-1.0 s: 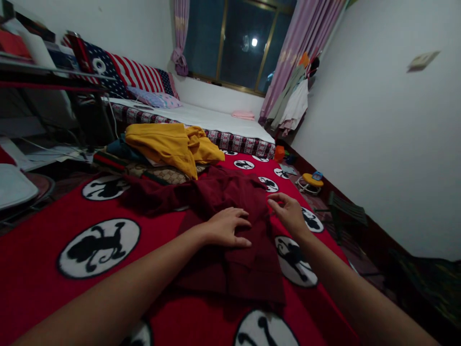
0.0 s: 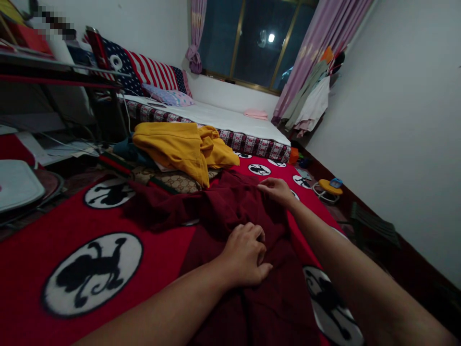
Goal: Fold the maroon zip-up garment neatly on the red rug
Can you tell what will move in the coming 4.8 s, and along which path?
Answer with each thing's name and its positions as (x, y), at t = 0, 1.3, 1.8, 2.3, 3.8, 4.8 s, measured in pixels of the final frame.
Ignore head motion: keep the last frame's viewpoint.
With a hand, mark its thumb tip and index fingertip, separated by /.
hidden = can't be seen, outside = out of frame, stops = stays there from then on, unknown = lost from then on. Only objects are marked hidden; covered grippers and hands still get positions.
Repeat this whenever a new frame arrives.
maroon zip-up garment: (239, 229) (239, 242) (240, 240) (240, 243) (245, 243) (248, 249)
left hand: (271, 271)/(257, 266) (148, 207)/(154, 178) (129, 163)/(119, 171) (227, 45)/(235, 85) (236, 239)/(235, 238) (246, 249)/(244, 248)
right hand: (258, 186)/(259, 188) (240, 233)/(237, 227) (224, 242)/(227, 243) (286, 225)/(275, 206) (292, 207)/(303, 206) (280, 199)/(278, 195)

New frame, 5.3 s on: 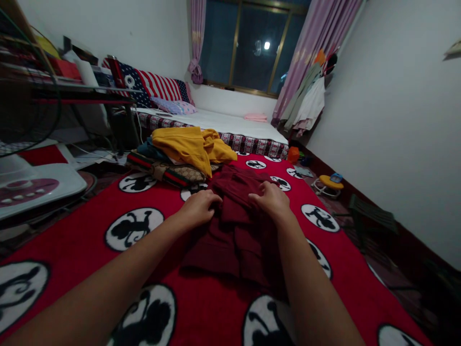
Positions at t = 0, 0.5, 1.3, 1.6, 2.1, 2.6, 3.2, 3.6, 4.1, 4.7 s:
left hand: (212, 209)/(223, 205) (217, 211)/(224, 206) (219, 203)/(225, 207) (239, 196)/(244, 191) (236, 199)/(242, 196) (232, 200)/(241, 195) (236, 201)/(241, 196) (233, 216)/(242, 204) (238, 207)/(247, 205) (222, 256)/(235, 257)
right hand: (247, 196)/(256, 192) (238, 201)/(231, 193) (248, 205)/(237, 201) (246, 205)/(238, 204) (243, 203)/(237, 203) (242, 197)/(240, 195) (248, 195)/(245, 193) (253, 197)/(261, 191) (265, 199)/(268, 191) (259, 254)/(261, 256)

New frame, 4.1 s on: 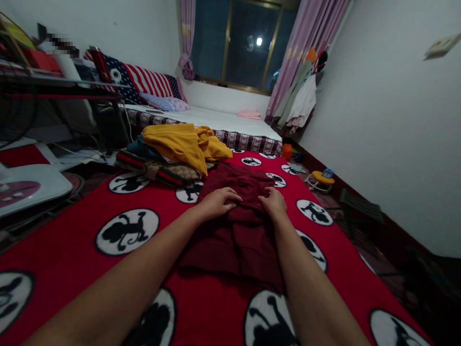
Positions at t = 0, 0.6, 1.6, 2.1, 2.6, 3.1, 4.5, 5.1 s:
left hand: (235, 205)/(244, 203) (220, 254)/(233, 255) (243, 204)/(243, 202) (244, 205)/(245, 201) (246, 207)/(249, 199) (249, 212)/(253, 200) (222, 191)/(224, 191) (222, 207)/(227, 207)
right hand: (261, 196)/(264, 188) (258, 251)/(259, 253) (265, 206)/(265, 210) (260, 189)/(264, 182) (264, 182)/(266, 182) (231, 173)/(234, 171) (251, 186)/(249, 182) (247, 213)/(237, 210)

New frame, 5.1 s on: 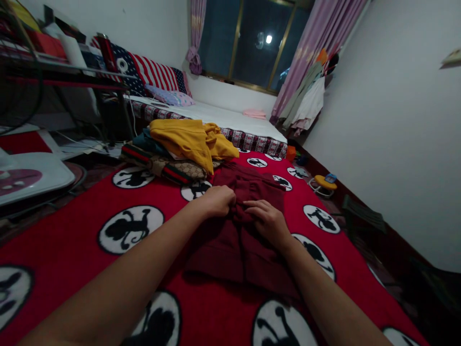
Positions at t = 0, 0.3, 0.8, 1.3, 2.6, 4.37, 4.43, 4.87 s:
maroon zip-up garment: (243, 221) (244, 221) (243, 222) (247, 223) (243, 222) (250, 195) (249, 200) (248, 207)
left hand: (229, 209)/(234, 209) (237, 208)/(232, 214) (226, 194)/(228, 188) (242, 225)/(258, 217) (248, 212)/(247, 194) unknown
right hand: (254, 217)/(244, 213) (264, 212)/(255, 213) (267, 205)/(265, 198) (283, 199)/(284, 202) (250, 213)/(251, 197) (284, 193)/(283, 194) (280, 197)/(282, 195) (284, 221)/(276, 213)

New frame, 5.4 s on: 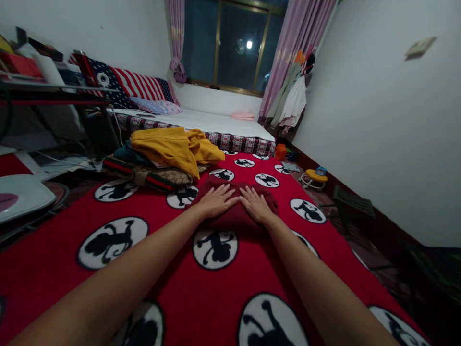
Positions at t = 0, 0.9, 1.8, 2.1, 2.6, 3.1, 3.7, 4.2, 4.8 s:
maroon zip-up garment: (235, 206) (244, 162) (238, 197) (239, 198) (243, 195) (245, 200) (241, 203) (238, 201) (237, 199)
left hand: (239, 200)/(236, 191) (222, 156)/(214, 134) (211, 207)/(219, 206) (207, 205)/(212, 210) (249, 182)/(251, 178) (246, 185)/(248, 178) (247, 186)/(248, 178) (245, 190)/(236, 176) (216, 206)/(208, 192)
right hand: (240, 200)/(239, 191) (271, 163)/(276, 156) (262, 215)/(255, 213) (268, 207)/(262, 206) (260, 208)/(258, 218) (278, 188)/(279, 186) (278, 192)/(278, 193) (249, 192)/(251, 182) (262, 210)/(263, 199)

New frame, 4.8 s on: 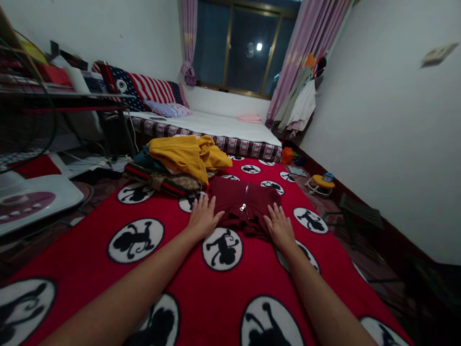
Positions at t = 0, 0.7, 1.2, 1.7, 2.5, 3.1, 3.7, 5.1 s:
maroon zip-up garment: (243, 205) (249, 202) (249, 201) (258, 176) (258, 217) (267, 219) (225, 223) (231, 222)
left hand: (223, 211)/(215, 197) (224, 217)/(231, 209) (224, 208)/(227, 200) (197, 193)/(198, 183) (233, 218)/(232, 200) (249, 227)/(252, 218) (295, 345)/outside (240, 208)/(235, 189)
right hand: (265, 216)/(267, 205) (208, 196)/(221, 194) (235, 192)/(233, 188) (286, 171)/(287, 172) (277, 216)/(291, 205) (295, 203)/(299, 192) (254, 203)/(254, 200) (247, 191)/(250, 184)

